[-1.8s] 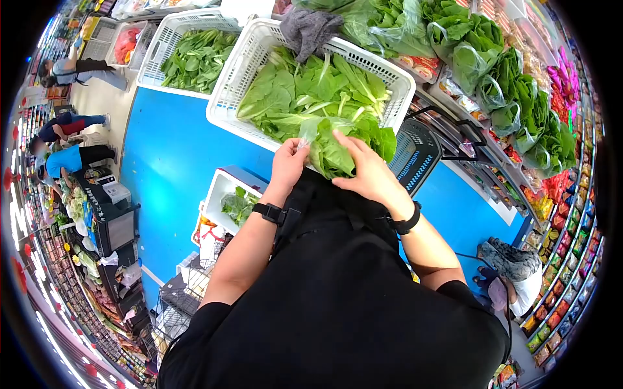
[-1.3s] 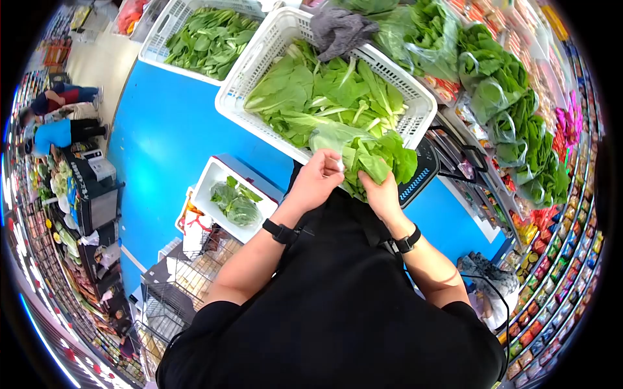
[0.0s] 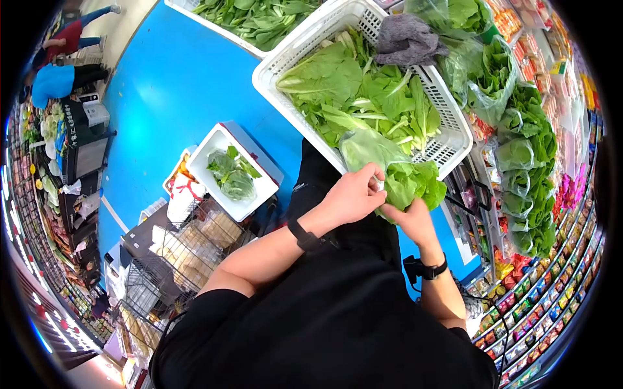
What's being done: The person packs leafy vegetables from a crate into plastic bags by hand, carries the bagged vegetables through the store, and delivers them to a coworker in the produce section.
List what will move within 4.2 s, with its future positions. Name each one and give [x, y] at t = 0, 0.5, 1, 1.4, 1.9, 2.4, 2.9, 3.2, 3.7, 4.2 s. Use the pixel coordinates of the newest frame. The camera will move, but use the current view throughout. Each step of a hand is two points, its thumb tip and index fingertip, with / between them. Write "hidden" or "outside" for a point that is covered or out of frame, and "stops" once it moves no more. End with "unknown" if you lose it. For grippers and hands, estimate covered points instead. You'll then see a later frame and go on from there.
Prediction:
leafy greens in a clear plastic bag: [391, 170] [398, 172] [397, 163] [391, 154] [388, 162] [390, 162] [391, 164] [391, 163] [392, 163] [401, 167]
left hand: [383, 192]/[379, 179] [383, 187]/[379, 179] [371, 197]/[377, 189] [362, 177]/[363, 176] [351, 144]/[337, 149] [351, 143]/[342, 145] [351, 145]/[343, 150] [349, 146]/[341, 152] [353, 147]/[350, 155] [375, 160]/[354, 156]
right hand: [384, 209]/[390, 193] [378, 205]/[389, 199] [377, 195]/[382, 200] [372, 179]/[380, 176] [360, 191]/[366, 189] [359, 180]/[375, 169] [361, 184]/[371, 175] [364, 175]/[377, 164] [367, 165]/[381, 157] [426, 206]/[431, 202]

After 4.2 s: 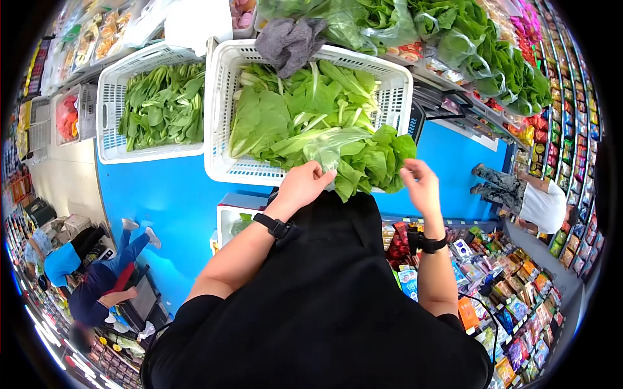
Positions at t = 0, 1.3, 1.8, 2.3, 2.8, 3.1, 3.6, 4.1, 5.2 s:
leafy greens in a clear plastic bag: [358, 158] [364, 156] [371, 153] [397, 155] [385, 194] [387, 228] [397, 283] [422, 294] [455, 270]
left hand: [333, 171]/[318, 178] [306, 150]/[308, 147] [308, 156]/[309, 151] [316, 174]/[322, 167] [312, 235]/[318, 230] [323, 267]/[326, 260] [356, 318]/[357, 311] [382, 316]/[383, 311] [423, 302]/[424, 297]
right hand: [403, 168]/[406, 160] [391, 151]/[389, 150] [404, 142]/[400, 138] [441, 131]/[437, 112] [432, 150]/[420, 130] [436, 179]/[422, 161] [437, 238]/[426, 231] [452, 267]/[446, 262] [474, 240]/[476, 238]

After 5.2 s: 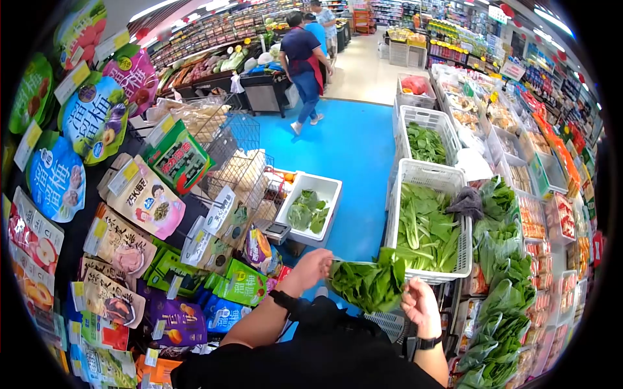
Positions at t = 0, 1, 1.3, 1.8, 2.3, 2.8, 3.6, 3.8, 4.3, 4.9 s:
leafy greens in a clear plastic bag: [368, 282] [389, 282] [381, 274] [395, 301] [425, 326] [462, 365] [458, 366] [460, 363] [416, 342] [317, 269]
left hand: [329, 253]/[330, 259] [361, 246]/[360, 251] [363, 240]/[361, 245] [392, 264]/[390, 267] [420, 286]/[418, 288] [466, 336]/[461, 337] [462, 344]/[458, 346] [455, 346]/[454, 347] [404, 323]/[402, 326] [309, 259]/[309, 260]
right hand: [413, 278]/[413, 284] [432, 296]/[427, 298] [416, 297]/[412, 299] [416, 335]/[412, 334] [439, 352]/[434, 351] [464, 386]/[459, 384] unknown

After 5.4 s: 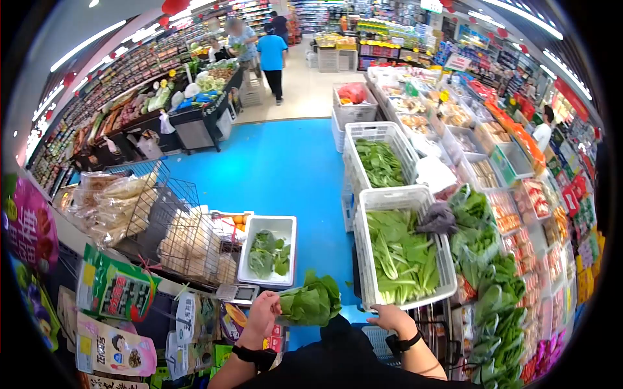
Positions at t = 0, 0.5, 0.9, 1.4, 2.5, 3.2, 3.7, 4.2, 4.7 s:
leafy greens in a clear plastic bag: [308, 301] [321, 220] [312, 180] [297, 157] [316, 95] [299, 75] [302, 68] [314, 58] [328, 57]
left hand: [275, 293]/[276, 295] [294, 212]/[295, 214] [291, 173]/[292, 175] [280, 149]/[279, 150] [307, 90]/[307, 92] [298, 74]/[297, 75] [296, 67]/[296, 68] [308, 58]/[308, 58] [325, 55]/[324, 56]
right hand: [367, 318]/[372, 306] [367, 234]/[371, 228] [348, 222]/[351, 223] [348, 187]/[348, 189] [349, 122]/[352, 121] [345, 116]/[346, 115] [340, 100]/[340, 103] [337, 39]/[337, 38] [321, 0]/outside

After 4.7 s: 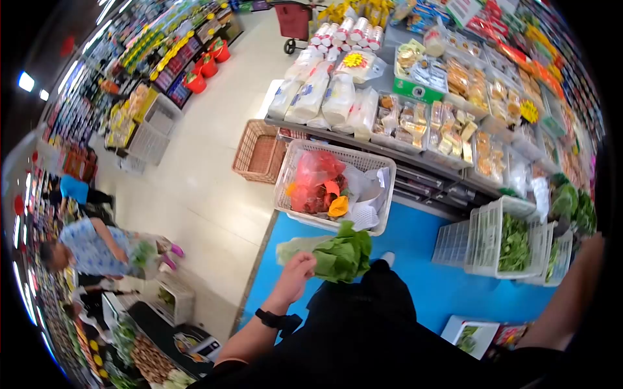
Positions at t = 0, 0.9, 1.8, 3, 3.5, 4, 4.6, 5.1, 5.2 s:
leafy greens in a clear plastic bag: [333, 254] [436, 250] [524, 252] [568, 249] [550, 189] [523, 153] [501, 141] [476, 125] [472, 125]
left hand: [311, 257]/[311, 258] [451, 246]/[448, 247] [559, 235]/[554, 238] [591, 235]/[589, 234] [570, 166]/[568, 168] [537, 125]/[538, 131] [502, 101]/[504, 106] [476, 88]/[473, 95] [473, 90]/[465, 95]

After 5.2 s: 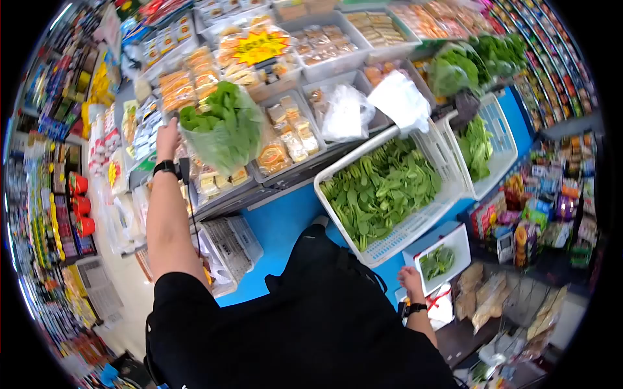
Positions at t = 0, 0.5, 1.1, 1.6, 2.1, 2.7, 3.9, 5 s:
left hand: [174, 116]/[176, 125] [354, 207]/[344, 210] [436, 264]/[435, 257] [456, 295]/[454, 289] [488, 243]/[485, 237] [498, 191]/[493, 188] [505, 152]/[503, 153] [500, 210]/[499, 218]
right hand: [402, 268]/[401, 266] [403, 276]/[398, 282] [398, 325]/[395, 323] [413, 330]/[410, 328] [454, 298]/[450, 298] [495, 251]/[492, 253] [518, 161]/[516, 161] [504, 134]/[505, 136]

